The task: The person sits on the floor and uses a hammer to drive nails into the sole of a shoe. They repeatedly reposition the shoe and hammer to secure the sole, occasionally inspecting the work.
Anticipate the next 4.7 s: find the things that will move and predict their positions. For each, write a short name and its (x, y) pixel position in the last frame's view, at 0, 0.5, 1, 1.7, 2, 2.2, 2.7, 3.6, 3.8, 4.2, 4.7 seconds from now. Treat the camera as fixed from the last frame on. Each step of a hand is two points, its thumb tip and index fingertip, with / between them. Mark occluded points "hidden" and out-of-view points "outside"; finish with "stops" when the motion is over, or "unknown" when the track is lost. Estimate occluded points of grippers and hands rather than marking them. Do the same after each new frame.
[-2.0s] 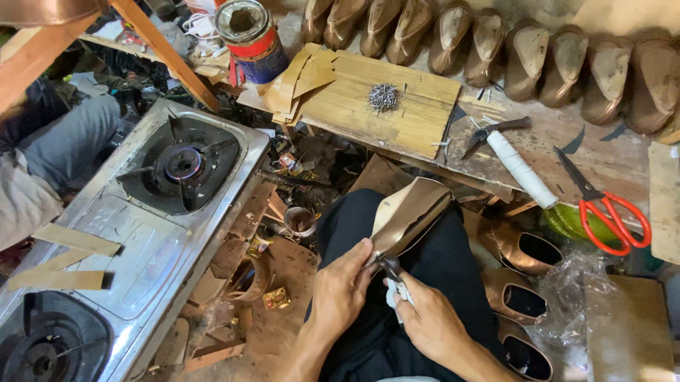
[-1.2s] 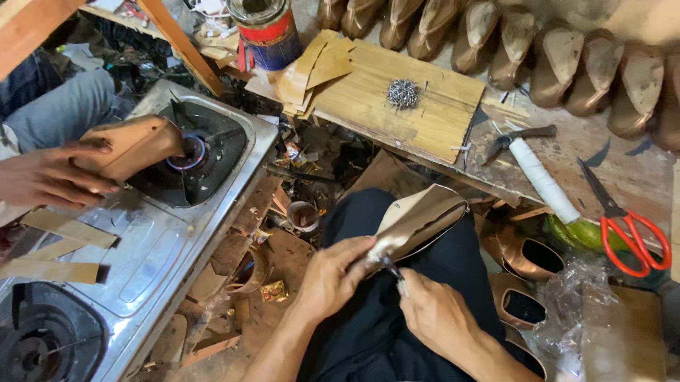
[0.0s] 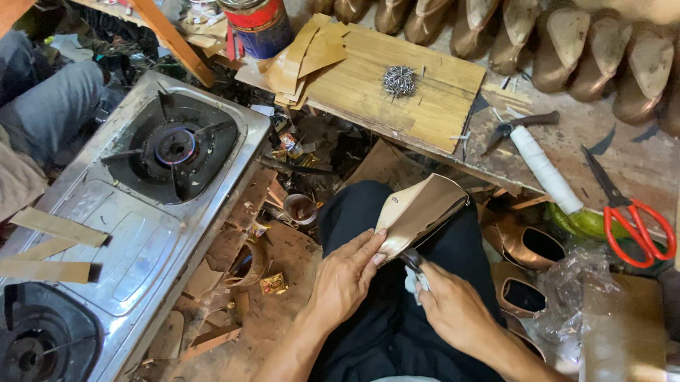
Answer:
bronze shoe on a last: (419, 214) (417, 217) (426, 219) (418, 217) (416, 216) (416, 213) (428, 239) (190, 144) (175, 137) (228, 183) (403, 286)
pincers with white-wrapped handles: (415, 273) (403, 257) (407, 264) (408, 270) (410, 272) (416, 272) (509, 242) (223, 110) (191, 114) (296, 131) (475, 273)
left hand: (378, 257)/(381, 233) (367, 241)/(373, 221) (388, 240)/(380, 232) (373, 249)/(372, 217) (371, 254)/(371, 215) (368, 254)/(370, 213) (356, 264)/(368, 232) (345, 249)/(332, 224) (345, 248)/(332, 224) (255, 241)/(253, 197) (403, 265)/(390, 210)
right hand: (421, 288)/(412, 265) (399, 265)/(401, 246) (418, 282)/(414, 260) (403, 273)/(412, 270) (399, 271)/(408, 267) (398, 273)/(406, 268) (497, 215)/(489, 220) (208, 132)/(213, 106) (198, 126)/(195, 105) (275, 166)/(277, 138) (462, 290)/(454, 268)

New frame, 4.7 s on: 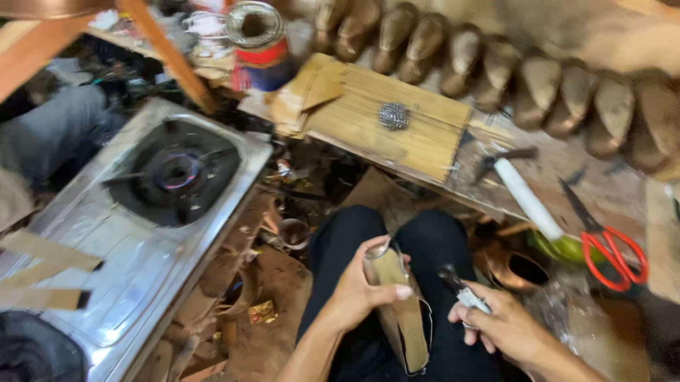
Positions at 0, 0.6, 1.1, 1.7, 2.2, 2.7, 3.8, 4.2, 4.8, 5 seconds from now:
bronze shoe on a last: (402, 308) (418, 316) (407, 302) (415, 307) (429, 322) (424, 316) (440, 333) (426, 319) (439, 339) (432, 321)
pincers with white-wrapped handles: (465, 295) (459, 307) (428, 135) (455, 268) (456, 271) (466, 303) (486, 295) (462, 287) (489, 294) (473, 292)
left hand: (401, 287)/(387, 236) (422, 308)/(423, 251) (407, 283)/(402, 246) (427, 280)/(417, 241) (447, 292)/(435, 246) (431, 276)/(431, 244) (458, 283)/(450, 253) (438, 270)/(441, 247) (460, 284)/(454, 255) (448, 276)/(449, 248)
right hand: (454, 312)/(445, 291) (464, 319)/(448, 293) (433, 152)/(435, 156) (458, 277)/(457, 279) (496, 295)/(460, 259) (460, 312)/(452, 292) (491, 313)/(476, 284) (468, 308)/(459, 265) (507, 317)/(482, 278) (483, 313)/(470, 269)

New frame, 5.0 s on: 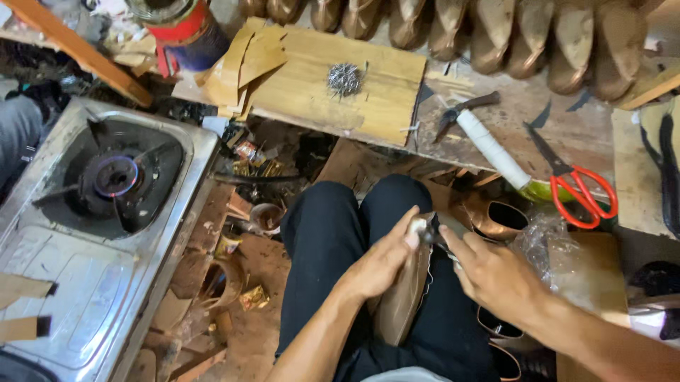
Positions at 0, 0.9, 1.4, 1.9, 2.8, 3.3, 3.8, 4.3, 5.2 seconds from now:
bronze shoe on a last: (404, 283) (403, 286) (410, 309) (405, 312) (428, 281) (406, 309) (397, 308) (388, 309) (384, 275)
pincers with white-wrapped handles: (444, 247) (439, 250) (449, 255) (444, 262) (460, 278) (443, 291) (410, 299) (386, 293) (410, 333)
left hand: (416, 236)/(416, 207) (409, 235)/(414, 214) (426, 242)/(423, 219) (419, 241)/(416, 221) (426, 270)/(422, 238) (409, 278)/(414, 243) (386, 281)/(400, 248) (374, 277)/(389, 247) (360, 206)/(386, 208)
right hand: (455, 267)/(439, 225) (444, 268)/(437, 226) (466, 275)/(451, 233) (452, 281)/(442, 236) (468, 302)/(456, 282) (446, 306)/(437, 281) (425, 321)/(424, 282) (406, 325)/(409, 278) (463, 177)/(478, 150)

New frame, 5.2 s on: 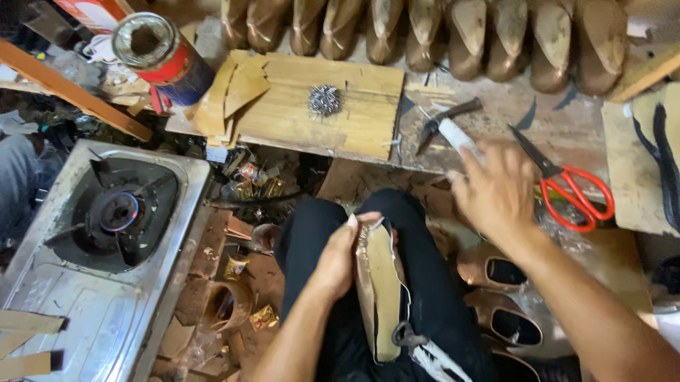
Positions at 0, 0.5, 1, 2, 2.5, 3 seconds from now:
hammer with white-wrapped handle: (463, 143) (532, 219) (404, 237) (444, 244) (400, 244) (421, 228)
left hand: (352, 220)/(379, 220) (345, 211)/(383, 216) (342, 210)/(383, 211) (332, 212)/(381, 211) (332, 209)/(381, 206) (341, 210)/(388, 214)
right hand: (453, 184)/(465, 155) (489, 218)/(476, 196) (415, 252)/(409, 233) (402, 255)/(400, 240) (394, 257)/(389, 231) (418, 251)/(420, 233)

